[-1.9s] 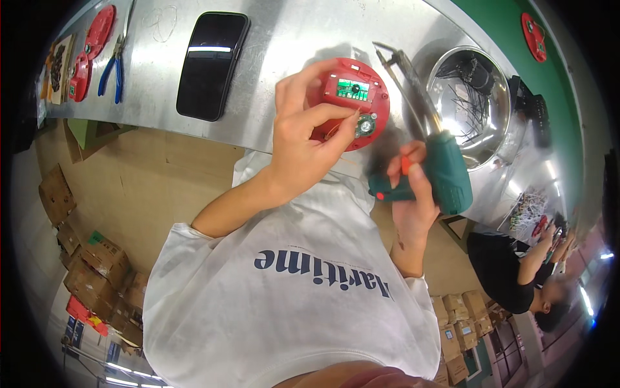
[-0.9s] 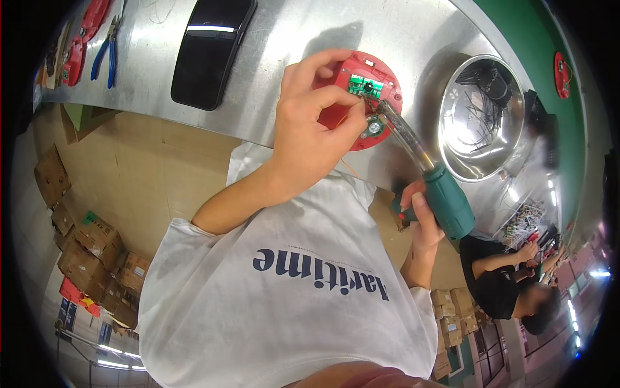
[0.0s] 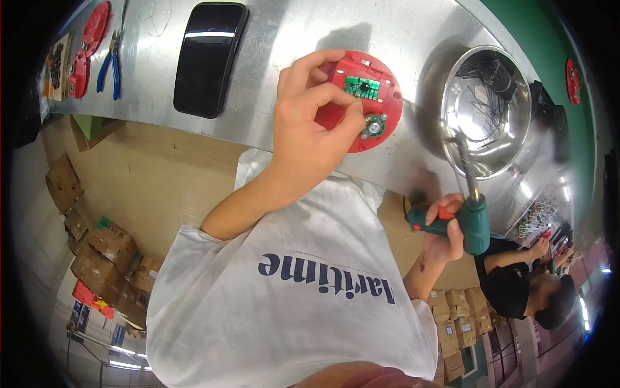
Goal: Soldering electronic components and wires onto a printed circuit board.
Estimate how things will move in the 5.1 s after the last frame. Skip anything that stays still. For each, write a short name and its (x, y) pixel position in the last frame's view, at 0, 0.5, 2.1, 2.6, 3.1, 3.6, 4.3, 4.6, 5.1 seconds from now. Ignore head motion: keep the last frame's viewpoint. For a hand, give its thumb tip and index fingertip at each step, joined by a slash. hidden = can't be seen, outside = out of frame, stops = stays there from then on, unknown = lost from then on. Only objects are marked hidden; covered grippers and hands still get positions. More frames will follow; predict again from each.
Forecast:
green soldering gun: (472, 217) (478, 227) (472, 216) (472, 227) (473, 225) (475, 224) (474, 217) (466, 187) (463, 177)
red disc with circuit board: hidden hidden (343, 30) (363, 39) stops
thin black wire piece: hidden hidden hidden hidden hidden (468, 133) (454, 171) (412, 181) hidden
left hand: (356, 109)/(354, 106) (348, 107)/(346, 107) (320, 9)/outside (456, 157)/(465, 146) (464, 128)/(476, 124) (462, 134)/(464, 127) (443, 172)/(445, 164) (398, 181)/(403, 176) (347, 115)/(341, 103)
right hand: (453, 223)/(457, 196) (464, 231)/(461, 215) (459, 222)/(456, 205) (461, 227)/(456, 212) (463, 226)/(458, 210) (463, 225)/(459, 208) (455, 213)/(456, 199) (416, 187)/(440, 168) (406, 170)/(436, 155)

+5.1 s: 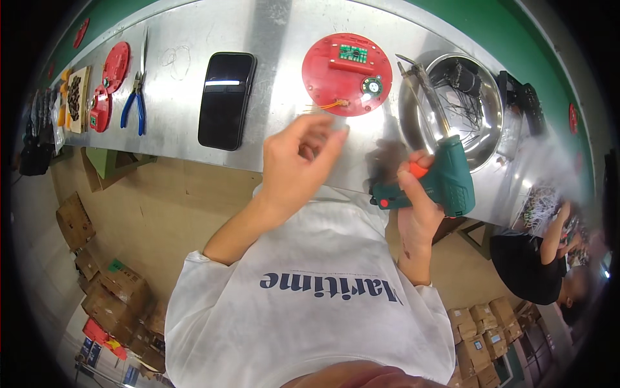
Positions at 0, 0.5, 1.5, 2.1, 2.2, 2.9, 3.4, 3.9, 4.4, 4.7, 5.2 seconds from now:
green soldering gun: (450, 172) (452, 175) (397, 148) (401, 143) (402, 143) (407, 145) (425, 180) (431, 199) (432, 203) (441, 200) (475, 222)
red disc with circuit board: (347, 75) (346, 74) (322, 141) (323, 138) (323, 139) (326, 139) (338, 141) (341, 142) (343, 142) (342, 143) (333, 147)
left hand: (344, 138)/(338, 130) (343, 94)/(344, 88) (339, 185)/(340, 175) (341, 179)/(341, 173) (341, 178)/(340, 174) (335, 176)/(340, 167) (326, 148)/(325, 142) (327, 147)/(324, 145) stops
right hand: (401, 177)/(423, 159) (404, 178)/(428, 161) (354, 166)/(363, 145) (357, 166)/(367, 143) (358, 167)/(369, 145) (355, 166)/(370, 143) (397, 193)/(396, 179) (403, 209)/(402, 191) (402, 210)/(402, 195) (414, 214)/(410, 195) (459, 230)/(468, 200)

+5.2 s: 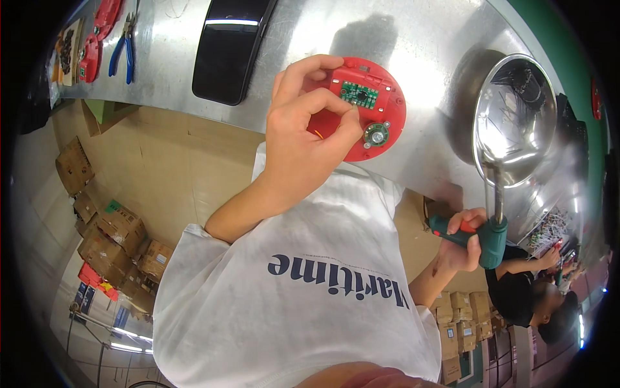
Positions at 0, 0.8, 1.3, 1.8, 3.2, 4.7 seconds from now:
green soldering gun: (491, 238) (491, 229) (491, 226) (487, 233) (490, 232) (463, 151)
red disc with circuit board: (356, 109) outside hidden hidden hidden hidden
red disc with circuit board: hidden hidden hidden (430, 13) (444, 88) (378, 105)
thin black wire piece: hidden hidden hidden hidden (485, 174) (387, 149)
left hand: (351, 114)/(349, 113) outside unknown
right hand: (473, 240)/(490, 211) (479, 227)/(476, 212) (482, 224)/(478, 210) (476, 232)/(473, 217) (477, 229)/(474, 214) (399, 150)/(427, 128)

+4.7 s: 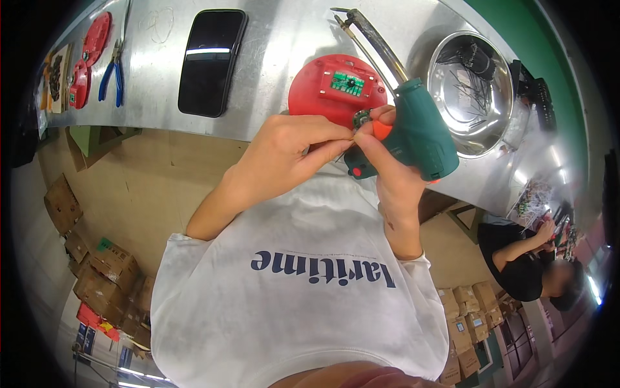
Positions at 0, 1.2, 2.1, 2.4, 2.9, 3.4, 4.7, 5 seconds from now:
green soldering gun: (421, 126) (420, 121) (422, 120) (424, 123) (428, 126) (445, 169) (441, 180) (467, 202)
left hand: (340, 142)/(346, 134) (346, 147)/(353, 143) (351, 148)/(355, 137) (348, 146)/(352, 138) (346, 146)/(352, 137) (339, 107)/(339, 101) stops
right hand: (364, 137)/(384, 113) (372, 137)/(385, 115) (374, 139)/(385, 112) (372, 140)/(386, 115) (370, 139)/(389, 114) (415, 175)/(412, 160) (413, 187)/(411, 168) (446, 209)/(453, 173)

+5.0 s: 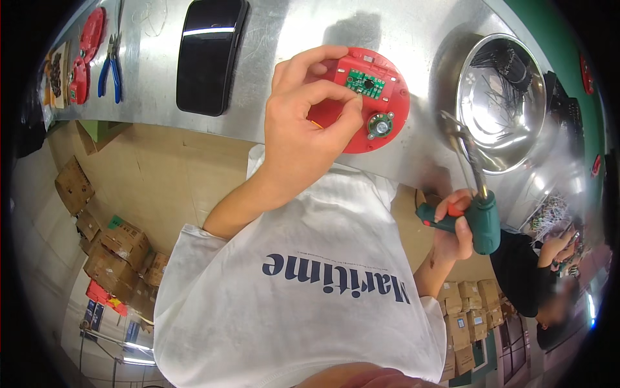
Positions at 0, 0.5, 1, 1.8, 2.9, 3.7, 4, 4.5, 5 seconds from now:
green soldering gun: (482, 218) (493, 225) (494, 228) (486, 221) (496, 203) (491, 199) (484, 198) (462, 180) (448, 161)
red disc with circuit board: (360, 100) (366, 99) (391, 105) hidden hidden hidden hidden hidden hidden
red disc with circuit board: hidden hidden hidden hidden hidden hidden outside (369, 119) (358, 116)
thin black wire piece: hidden hidden hidden hidden (463, 184) hidden hidden (386, 186) (379, 158)
left hand: (354, 105)/(356, 102) (350, 106)/(346, 103) (341, 100)/(368, 58) (460, 86)/(476, 84) (450, 177)/(457, 173) unknown
right hand: (461, 222)/(473, 184) (478, 227)/(477, 208) (479, 228)/(476, 209) (475, 222)/(470, 205) (464, 187)/(482, 175) (460, 182)/(482, 173) (445, 183)/(470, 169) (400, 183)/(430, 159) (385, 165)/(409, 143)

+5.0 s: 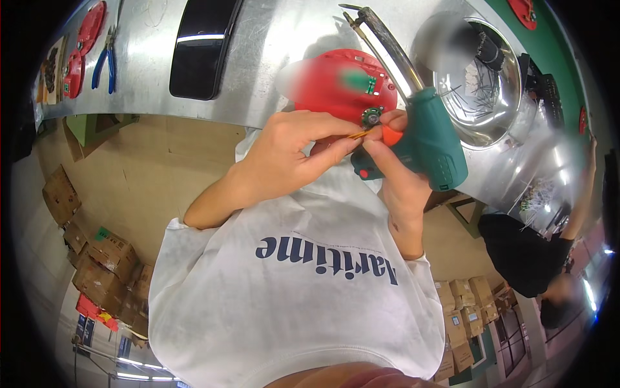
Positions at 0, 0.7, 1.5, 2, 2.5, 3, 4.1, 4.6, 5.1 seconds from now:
green soldering gun: (432, 134) (431, 124) (449, 147) (447, 185) (446, 187) (450, 185) (481, 201) (480, 197) (479, 203)
red disc with circuit board: (344, 94) (350, 95) (359, 92) (351, 87) (353, 84) (359, 80) (382, 82) hidden hidden
left hand: (345, 142)/(352, 133) (347, 144)/(356, 137) (345, 117)/(348, 109) (347, 107)/(350, 104) (348, 108)/(347, 104) (346, 105)/(347, 102) (333, 101)/(356, 68) unknown
right hand: (372, 143)/(394, 119) (377, 139)/(392, 115) (409, 149)/(413, 132) (417, 187)/(417, 171) (416, 187)/(418, 167) (424, 196)/(421, 164) (467, 201)/(461, 187) (468, 193)/(461, 181) (469, 201)/(461, 189)

